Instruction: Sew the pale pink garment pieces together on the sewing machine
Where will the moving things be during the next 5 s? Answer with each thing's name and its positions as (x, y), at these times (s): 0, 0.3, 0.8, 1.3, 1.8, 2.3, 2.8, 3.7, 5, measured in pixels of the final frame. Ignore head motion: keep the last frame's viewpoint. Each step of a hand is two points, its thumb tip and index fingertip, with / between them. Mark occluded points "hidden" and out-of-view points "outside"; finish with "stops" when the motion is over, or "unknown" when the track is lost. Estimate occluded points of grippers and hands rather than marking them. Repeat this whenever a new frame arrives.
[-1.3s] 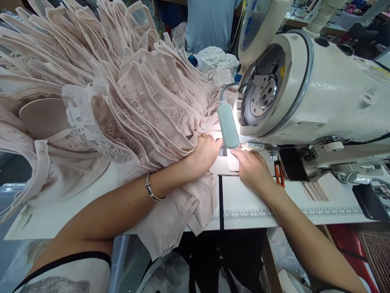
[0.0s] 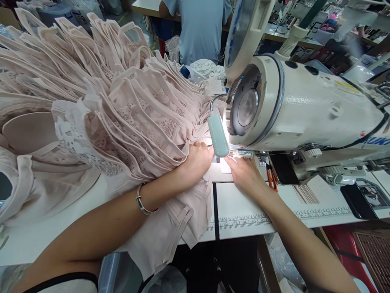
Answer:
pale pink lace bra: hidden hidden hidden (141, 173) (145, 164) (140, 159) (143, 156) (133, 165) (139, 163)
small pale pink fabric label: (322, 190) (322, 190) (322, 190) (321, 187) (263, 183) (229, 170) (225, 168) (227, 169) (230, 172)
left hand: (205, 153)/(207, 155) (205, 153)/(208, 153) (213, 169)/(208, 178) (206, 170)/(218, 171) (217, 190)/(228, 187) (212, 174)/(221, 166) (205, 165)/(222, 159) (214, 179)/(223, 170) (219, 176)/(228, 168)
right hand: (235, 165)/(222, 158) (234, 163)/(222, 157) (232, 159)/(226, 159) (319, 189)/(321, 193) (265, 185)/(255, 182) (236, 170)/(233, 170) (228, 163)/(226, 167) (228, 164)/(228, 169) (237, 170)/(220, 158)

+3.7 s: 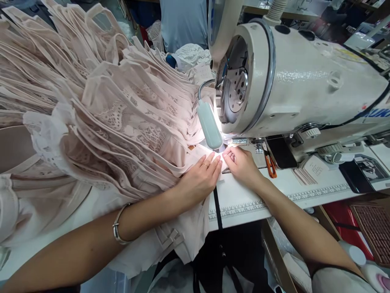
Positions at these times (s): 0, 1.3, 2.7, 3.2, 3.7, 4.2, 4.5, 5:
pale pink lace bra: (125, 167) (132, 164) (130, 163) (122, 163) (114, 159) (113, 159) (115, 161) (113, 163)
left hand: (212, 172)/(220, 161) (216, 167)/(225, 159) (215, 161)/(221, 153) (209, 155)/(207, 158) (214, 159)/(215, 161) (212, 160)/(211, 165) (211, 161)/(213, 163) (203, 158)/(213, 159)
right hand: (224, 154)/(225, 160) (235, 159)/(216, 150) unknown

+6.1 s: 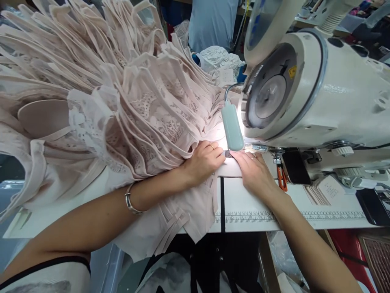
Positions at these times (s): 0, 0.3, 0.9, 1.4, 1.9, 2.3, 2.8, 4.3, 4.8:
pale pink lace bra: (140, 153) (149, 147) (148, 141) (149, 144) (146, 142) (146, 142) (147, 143) hidden hidden
pale pink lace bra: hidden hidden hidden hidden hidden hidden hidden (157, 143) (147, 145)
small pale pink fabric label: (331, 189) (331, 189) (331, 189) (331, 189) (331, 189) (331, 189) (331, 189) (247, 165) (235, 167)
left hand: (223, 156)/(216, 162) (210, 154)/(213, 156) (210, 147)/(218, 144) (211, 148)/(217, 147) (210, 148)/(219, 143) (212, 147)/(217, 144) (210, 147)/(215, 144) (222, 181)/(232, 174) (220, 172)/(229, 164)
right hand: (246, 165)/(229, 153) (244, 162)/(233, 150) (245, 160)/(232, 153) (247, 162)/(231, 153) (245, 163)/(231, 152) (246, 162)/(231, 153) (244, 159)/(231, 154) (255, 158)/(251, 158) (246, 168)/(241, 169)

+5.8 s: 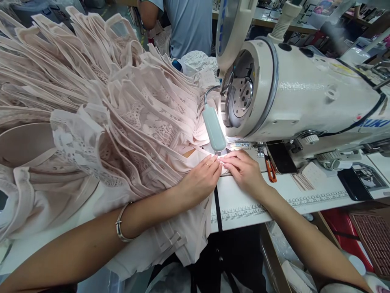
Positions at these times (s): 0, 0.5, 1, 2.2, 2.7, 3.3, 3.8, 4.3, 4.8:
pale pink lace bra: (134, 164) (135, 166) (134, 166) (133, 164) (129, 162) (127, 157) stops
left hand: (214, 171)/(221, 165) (218, 173)/(224, 165) (218, 169)/(225, 162) (216, 164)/(224, 157) (210, 156)/(208, 160) (215, 161)/(218, 163) (215, 163)/(212, 168) (207, 164)/(213, 165) (209, 160)/(216, 160)
right hand: (225, 161)/(221, 162) (235, 161)/(217, 156) (236, 162)/(219, 154) (230, 161)/(219, 157) (235, 162)/(220, 162) (238, 160)/(224, 161) (234, 163)/(221, 167) (234, 165)/(219, 167) (236, 162)/(219, 160)

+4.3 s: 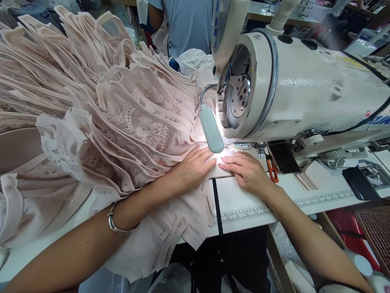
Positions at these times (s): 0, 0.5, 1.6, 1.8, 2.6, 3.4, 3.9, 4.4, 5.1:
pale pink lace bra: (121, 163) (121, 162) (129, 163) (130, 162) (133, 160) (130, 158) (131, 158) (128, 157) hidden
left hand: (207, 165)/(212, 166) (208, 161)/(216, 161) (210, 156)/(209, 158) (214, 154)/(211, 154) (215, 156)/(212, 150) stops
right hand: (234, 166)/(219, 168) (236, 163)/(219, 161) (234, 160)/(220, 151) (233, 158)/(224, 155) (238, 162)/(221, 154) (232, 159)/(221, 153) (232, 158)/(220, 152) (233, 154)/(226, 152) (215, 182)/(219, 186)

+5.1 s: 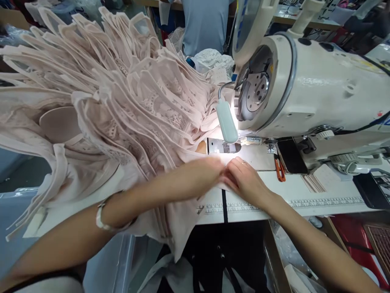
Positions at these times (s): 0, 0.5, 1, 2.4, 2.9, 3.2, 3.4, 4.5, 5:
pale pink lace bra: (146, 155) (148, 146) (151, 147) (148, 144) (147, 143) (159, 135) (162, 137) (139, 147) (155, 140)
small pale pink fabric label: (327, 177) (327, 177) (327, 177) (327, 177) (327, 177) (327, 177) (327, 177) (351, 189) (238, 163)
left hand: (216, 179)/(212, 185) (212, 142)/(212, 149) (210, 142)/(213, 147) (214, 148)/(217, 148) (215, 147)/(220, 144) (216, 146)/(221, 142) (218, 146)/(219, 145) (215, 165)/(215, 173) (212, 171)/(229, 171)
right hand: (223, 175)/(227, 179) (222, 173)/(225, 179) (225, 173)/(229, 178) (239, 152)/(231, 144) (238, 153)/(229, 145) (239, 153)/(229, 143) (240, 153)/(230, 142) (338, 175)/(328, 177) (247, 162)/(245, 170)

